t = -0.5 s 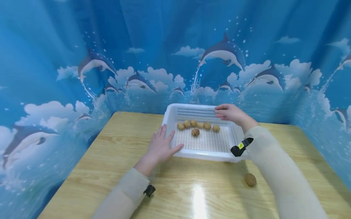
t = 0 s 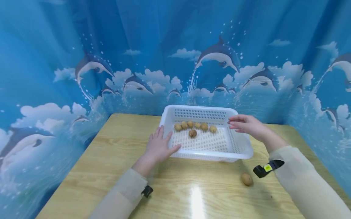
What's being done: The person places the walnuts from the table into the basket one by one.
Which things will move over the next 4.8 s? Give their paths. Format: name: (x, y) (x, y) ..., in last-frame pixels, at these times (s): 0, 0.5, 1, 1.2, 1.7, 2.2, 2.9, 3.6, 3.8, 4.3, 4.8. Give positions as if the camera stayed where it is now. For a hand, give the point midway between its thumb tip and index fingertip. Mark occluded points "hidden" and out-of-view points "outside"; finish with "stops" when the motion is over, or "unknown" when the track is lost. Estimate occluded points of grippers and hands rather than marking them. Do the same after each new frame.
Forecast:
round tan walnut: (247, 179) (247, 179) (247, 179) (247, 179) (246, 178) (247, 179) (259, 162) (237, 136) (229, 129) (215, 121) (200, 116)
right hand: (229, 121) (245, 138) (259, 151) (258, 160) (249, 178) (246, 179) (260, 162) (237, 135) (229, 129) (214, 122) (199, 117)

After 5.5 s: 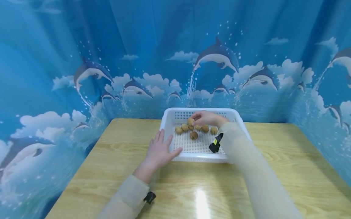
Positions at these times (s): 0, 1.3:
round tan walnut: (191, 122) (177, 145)
right hand: (190, 122) (232, 135)

